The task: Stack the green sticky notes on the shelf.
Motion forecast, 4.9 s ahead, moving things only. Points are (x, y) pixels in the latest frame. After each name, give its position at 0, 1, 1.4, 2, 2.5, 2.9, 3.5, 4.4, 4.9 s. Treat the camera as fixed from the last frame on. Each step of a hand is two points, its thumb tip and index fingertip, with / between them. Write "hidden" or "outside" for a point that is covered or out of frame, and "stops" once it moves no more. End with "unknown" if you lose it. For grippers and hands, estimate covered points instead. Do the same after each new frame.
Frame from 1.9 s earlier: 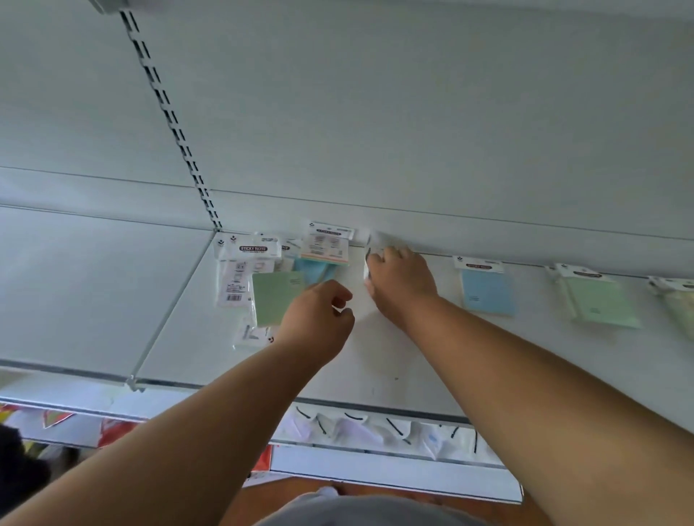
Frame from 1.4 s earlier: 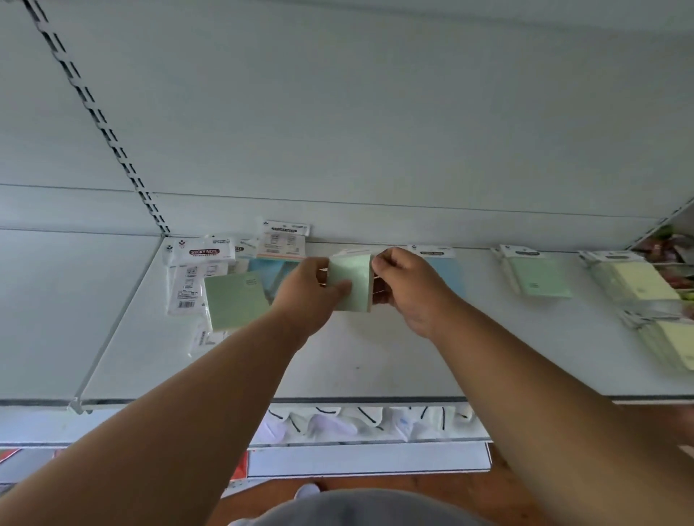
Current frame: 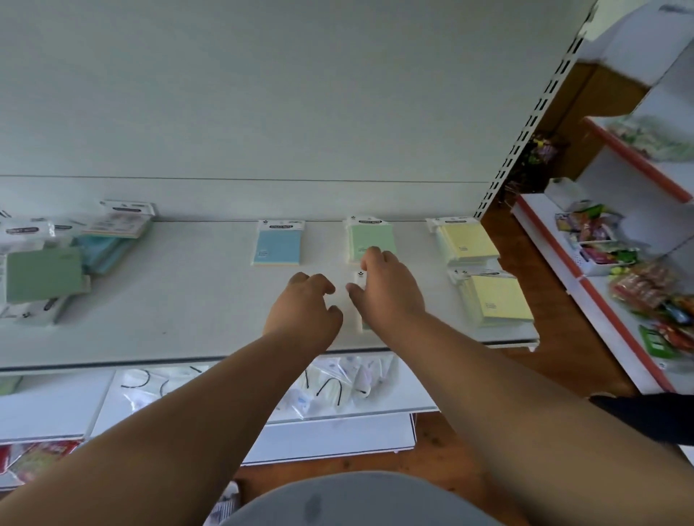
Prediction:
green sticky note pack: (363, 298) (345, 300) (345, 300) hidden hidden hidden hidden hidden hidden
green sticky note pack: (43, 274) (46, 258) (160, 281) (377, 293) (384, 299) (374, 303) (316, 292) (316, 292) hidden
green sticky note pack: (121, 221) (121, 221) (121, 221) (121, 221) (121, 221) (121, 221) (121, 221) (197, 250) (381, 290)
left hand: (333, 303)/(331, 282) (19, 285)/(18, 256) (148, 269)/(158, 248) (365, 313)/(355, 285) (367, 321)/(359, 303) (350, 324)/(346, 303) (67, 273)/(81, 263) (151, 262)/(162, 249) (357, 306)/(352, 281)
right hand: (350, 282)/(366, 264) (70, 253)/(79, 255) (179, 260)/(190, 264) (402, 287)/(417, 270) (394, 286)/(408, 283) (380, 286)/(389, 278) (108, 245)/(121, 239) (198, 242)/(197, 246) (392, 271)/(399, 270)

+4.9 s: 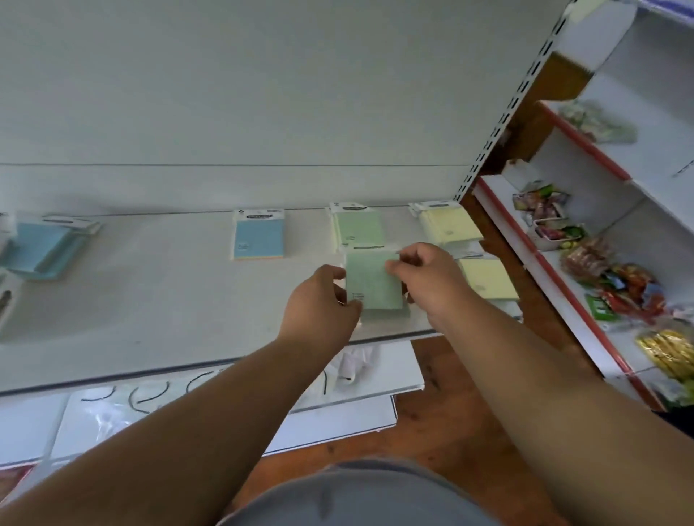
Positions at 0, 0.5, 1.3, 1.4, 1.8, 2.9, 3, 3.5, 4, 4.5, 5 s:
blue sticky note pack: outside outside outside outside outside (260, 229) stops
green sticky note pack: outside outside outside outside outside outside outside outside outside outside (153, 255)
left hand: (354, 298)/(346, 273) (371, 304)/(350, 278) outside outside outside (239, 239)/(228, 214) (241, 239)/(233, 217) (160, 264)/(162, 250) outside outside (104, 278)/(118, 255)
right hand: (386, 260)/(392, 258) (393, 270)/(406, 257) outside/(17, 294) outside outside (274, 217)/(276, 212) (279, 219)/(285, 214) (168, 227)/(181, 223) outside outside (164, 250)/(179, 235)

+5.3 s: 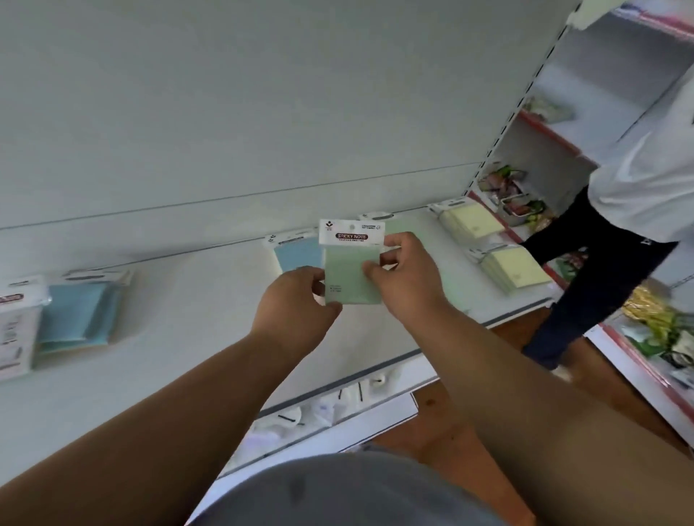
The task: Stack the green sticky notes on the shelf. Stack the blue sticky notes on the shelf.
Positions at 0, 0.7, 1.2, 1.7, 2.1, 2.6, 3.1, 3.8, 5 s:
green sticky note pack: (352, 269) (394, 236) stops
green sticky note pack: (15, 331) (15, 331) (15, 331) outside outside (261, 296) (433, 288) hidden (439, 290)
blue sticky note pack: (72, 310) (72, 310) (72, 310) (72, 310) (72, 310) (72, 310) (72, 310) (72, 310) (135, 299)
left hand: (336, 300)/(338, 280) (390, 253)/(380, 252) (329, 268)/(318, 257) outside outside (232, 336)/(220, 292) (437, 316)/(415, 287) (412, 323)/(383, 291) (88, 337)/(92, 322)
right hand: (366, 259)/(382, 239) (413, 225)/(411, 218) (323, 227)/(331, 222) (9, 342)/(29, 334) (1, 322)/(23, 314) (264, 280)/(275, 285) (442, 272)/(453, 274) (395, 275)/(407, 272) (156, 292)/(162, 289)

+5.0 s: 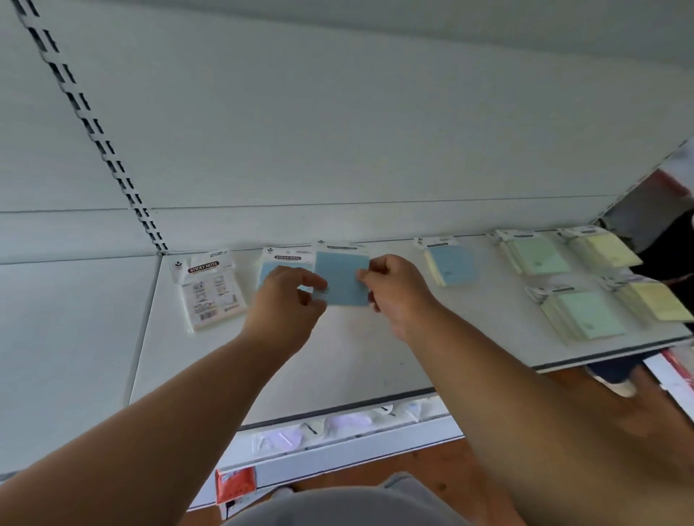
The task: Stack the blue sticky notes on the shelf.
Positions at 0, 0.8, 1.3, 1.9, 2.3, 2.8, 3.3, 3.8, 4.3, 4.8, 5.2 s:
blue sticky note pack: (342, 275) (453, 258) stops
blue sticky note pack: (282, 267) (282, 267) (282, 267) (286, 280) (354, 295) (482, 318) (477, 326) (484, 328) stops
green sticky note pack: (210, 293) (210, 293) (210, 293) (210, 293) (210, 293) (210, 293) (210, 293) (209, 284) (233, 271) (368, 300) (533, 309)
left hand: (318, 299)/(324, 288) (447, 273)/(441, 260) (412, 290)/(407, 275) (275, 306)/(274, 282) (333, 317)/(328, 292) (486, 341)/(471, 318) (479, 342)/(463, 326) (270, 308)/(254, 290) (243, 298)/(231, 295) (346, 325)/(360, 316) (533, 331)/(528, 311)
right hand: (359, 272)/(362, 271) (470, 254)/(467, 249) (422, 255)/(429, 246) (293, 262)/(296, 268) (370, 289)/(374, 286) (501, 307)/(501, 305) (482, 308)/(491, 290) (301, 290)/(302, 290) (262, 300)/(233, 281) (390, 293)/(389, 295) (555, 298)/(558, 299)

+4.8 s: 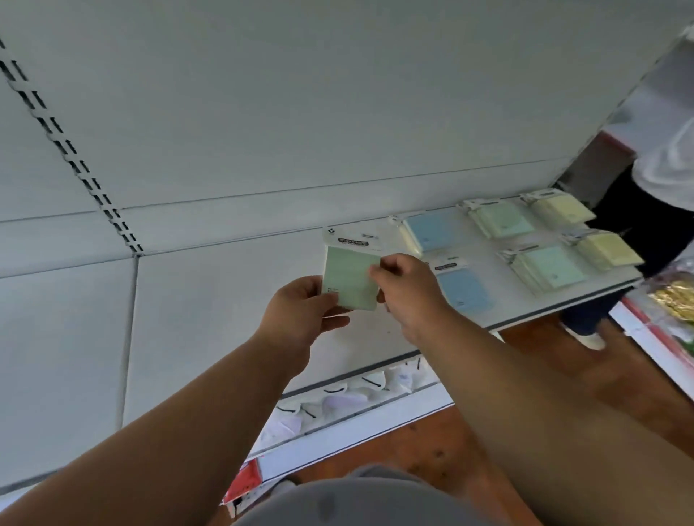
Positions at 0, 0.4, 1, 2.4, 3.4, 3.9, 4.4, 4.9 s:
green sticky note pack: (351, 275) (489, 267) (518, 262) (535, 262) stops
stack of blue sticky note packs: hidden hidden hidden (436, 229) (380, 232) (207, 274) (191, 282) (194, 266)
left hand: (333, 300)/(345, 290) (504, 285)/(499, 268) (563, 279)/(538, 273) (433, 247)/(421, 243) (376, 251)/(349, 229) (186, 298)/(166, 261) (166, 296)/(168, 282) (168, 269)/(160, 271)
right hand: (371, 266)/(370, 269) (522, 253)/(524, 255) (565, 245)/(563, 252) (442, 233)/(444, 240) (383, 251)/(369, 244) (224, 282)/(225, 257) (215, 280)/(216, 270) (214, 262)/(225, 263)

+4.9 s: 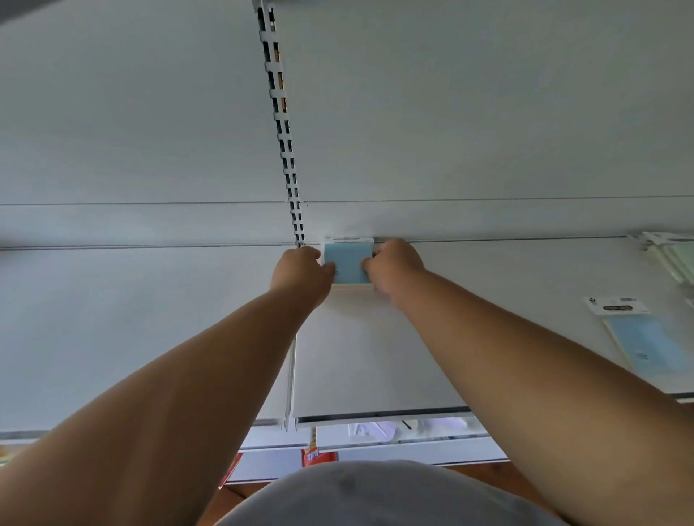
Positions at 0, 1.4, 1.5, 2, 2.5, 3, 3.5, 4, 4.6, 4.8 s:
blue sticky note pack: (642, 341) (642, 341) (642, 341) (642, 341) (628, 337) (438, 326) (355, 345) (384, 343) stops
left hand: (328, 261)/(318, 261) (342, 352)/(337, 324) (365, 352)/(367, 325) (563, 354)/(556, 336) (617, 346)/(625, 346) (418, 322)/(404, 299) (323, 344)/(318, 322) (356, 346)/(353, 324) (323, 307)/(324, 291) (319, 290)/(334, 283)
right hand: (365, 261)/(371, 263) (382, 330)/(394, 338) (401, 327)/(411, 334) (591, 331)/(593, 323) (651, 328)/(646, 305) (458, 306)/(462, 299) (377, 326)/(383, 328) (406, 334)/(412, 333) (388, 291)/(393, 288) (372, 278)/(377, 283)

